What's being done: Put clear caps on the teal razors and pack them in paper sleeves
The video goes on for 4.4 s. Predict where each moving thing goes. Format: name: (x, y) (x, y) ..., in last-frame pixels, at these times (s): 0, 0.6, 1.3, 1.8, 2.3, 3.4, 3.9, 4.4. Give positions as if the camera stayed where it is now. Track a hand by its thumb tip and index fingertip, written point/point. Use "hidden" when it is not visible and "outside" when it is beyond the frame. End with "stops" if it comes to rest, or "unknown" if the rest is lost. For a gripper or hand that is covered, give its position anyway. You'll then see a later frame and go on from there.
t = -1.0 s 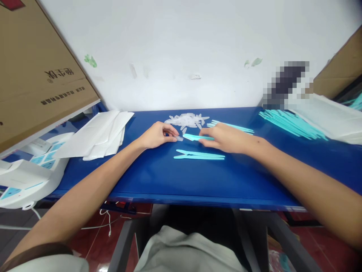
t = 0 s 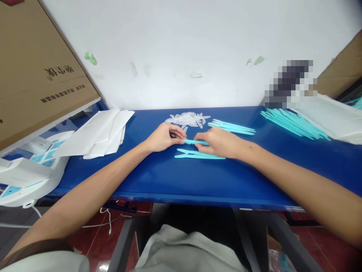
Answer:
teal razor: (199, 143) (201, 128) (226, 131) hidden hidden hidden hidden hidden
pair of teal razors: (200, 155) (200, 155) (200, 155) (199, 155) (200, 154) (205, 143) (206, 138) (206, 137)
clear razor cap: (186, 141) (187, 125) (213, 131) hidden hidden hidden hidden hidden
clear razor cap: hidden hidden hidden (172, 131) (172, 131) (173, 131) (179, 134) (179, 134)
left hand: (187, 143)/(186, 138) (188, 130)/(188, 125) (176, 134)/(184, 134) (162, 124)/(169, 125) (165, 127)/(171, 125) (171, 133)/(175, 130) (180, 135)/(181, 135) (179, 135)/(180, 132)
right hand: (197, 146)/(196, 145) (205, 132)/(203, 135) (229, 124)/(229, 124) (199, 154)/(201, 153) (198, 157)/(200, 153) (207, 147)/(210, 146) (209, 140)/(211, 140) (210, 140)/(211, 140)

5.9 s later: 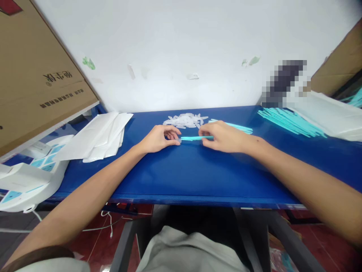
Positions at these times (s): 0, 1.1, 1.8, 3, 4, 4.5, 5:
pair of teal razors: (203, 138) (201, 141) (201, 140) (197, 139) (224, 131) hidden hidden
clear razor cap: (179, 139) (181, 141) (182, 141) (184, 137) (210, 131) hidden hidden
left hand: (182, 144)/(181, 137) (183, 145)/(182, 140) (183, 145)/(182, 137) (184, 133)/(173, 144) (178, 136)/(181, 133) (176, 135)/(180, 136) (113, 117)/(98, 109)
right hand: (204, 141)/(204, 141) (203, 145)/(193, 143) (202, 145)/(194, 143) (192, 144)/(189, 146) (223, 121)/(223, 123) (224, 133)/(221, 122) (226, 130)/(225, 130)

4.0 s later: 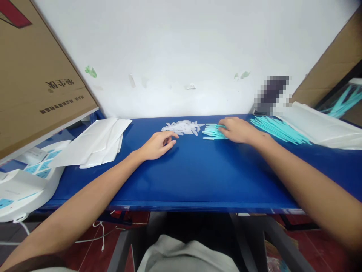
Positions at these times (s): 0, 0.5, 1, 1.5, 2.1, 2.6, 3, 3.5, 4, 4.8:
bunch of capped teal razors: (222, 131) (221, 133) (221, 133) (221, 131) (218, 133) (230, 111) (231, 114) (226, 119) (230, 115) (231, 115)
white paper sleeve: (84, 143) (84, 143) (85, 139) (86, 131) (149, 148) (151, 136) (153, 128) (145, 121) (147, 125) (148, 126)
left hand: (176, 142)/(179, 140) (174, 141)/(178, 142) (112, 123)/(97, 115) (110, 119)/(89, 110) (163, 118)/(164, 112) unknown
right hand: (219, 129)/(219, 130) (220, 140)/(217, 129) (221, 137)/(221, 137) (218, 135)/(221, 136) (216, 141)/(221, 141) (214, 111)/(215, 114) (214, 111)/(221, 115) (211, 117)/(218, 120) (213, 113)/(220, 120) (218, 110)/(221, 119)

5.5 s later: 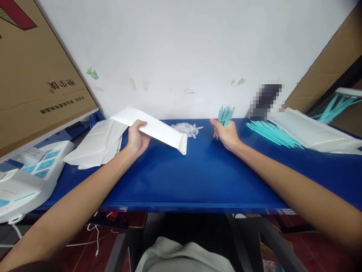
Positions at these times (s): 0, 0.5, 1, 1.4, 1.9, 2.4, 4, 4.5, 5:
bunch of capped teal razors: (224, 121) (203, 140) (200, 131) (195, 126) (198, 115) (199, 119) hidden hidden hidden
white paper sleeve: (150, 128) (154, 128) (153, 129) (155, 138) (170, 143) (172, 143) hidden (309, 124) (309, 123)
left hand: (148, 123)/(148, 120) (146, 122)/(150, 117) (142, 125)/(143, 120) (133, 140)/(133, 134) (154, 148)/(155, 136) (155, 150)/(155, 137) (195, 151)/(199, 157) (146, 123)/(148, 126) (147, 129)/(149, 133)
right hand: (209, 119)/(218, 129) (202, 142)/(205, 146) (205, 133)/(202, 132) (206, 120)/(201, 123) (188, 79)/(196, 90) (192, 63)/(197, 77) unknown

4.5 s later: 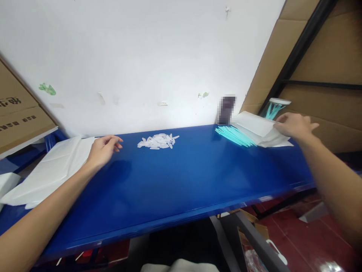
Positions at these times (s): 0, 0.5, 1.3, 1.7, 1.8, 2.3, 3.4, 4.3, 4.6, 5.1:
bunch of uncapped teal razors: hidden hidden hidden hidden hidden (230, 138) (209, 154) (172, 161) stops
left hand: (120, 140)/(123, 143) (122, 147)/(125, 150) (124, 149)/(126, 152) (124, 149)/(126, 152) (124, 149)/(126, 152) (124, 149)/(126, 152) (127, 150)/(129, 153) (142, 157)/(145, 158) (140, 158)/(145, 158) (143, 148)/(146, 152)
right hand: (276, 124)/(277, 123) (248, 125)/(249, 130) (235, 133)/(236, 136) (230, 128)/(229, 129) (227, 129)/(228, 130) (224, 137)/(229, 138) (210, 161)/(211, 155) (182, 152)/(189, 157) (182, 152)/(188, 151) (177, 143)/(177, 150)

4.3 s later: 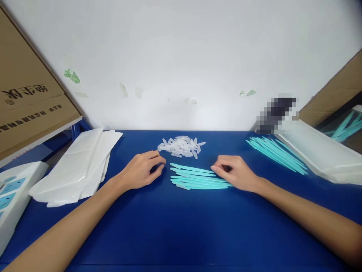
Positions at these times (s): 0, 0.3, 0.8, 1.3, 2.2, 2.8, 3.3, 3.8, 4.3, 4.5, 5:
left hand: (162, 165)/(165, 166) (161, 166)/(165, 166) (165, 156)/(167, 159) (182, 172)/(186, 165) (180, 177)/(182, 162) (180, 178)/(183, 159) (188, 181)/(187, 160) (183, 174)/(184, 159) (178, 173)/(181, 158) (180, 176)/(182, 158) (188, 179)/(185, 158)
right hand: (212, 168)/(219, 175) (213, 170)/(221, 169) (211, 160)/(207, 166) (204, 182)/(208, 178) (203, 194)/(195, 188) (203, 197)/(203, 194) (205, 187)/(201, 183) (204, 186)/(199, 181) (200, 189)/(198, 185) (199, 191)/(197, 187) (203, 181)/(198, 178)

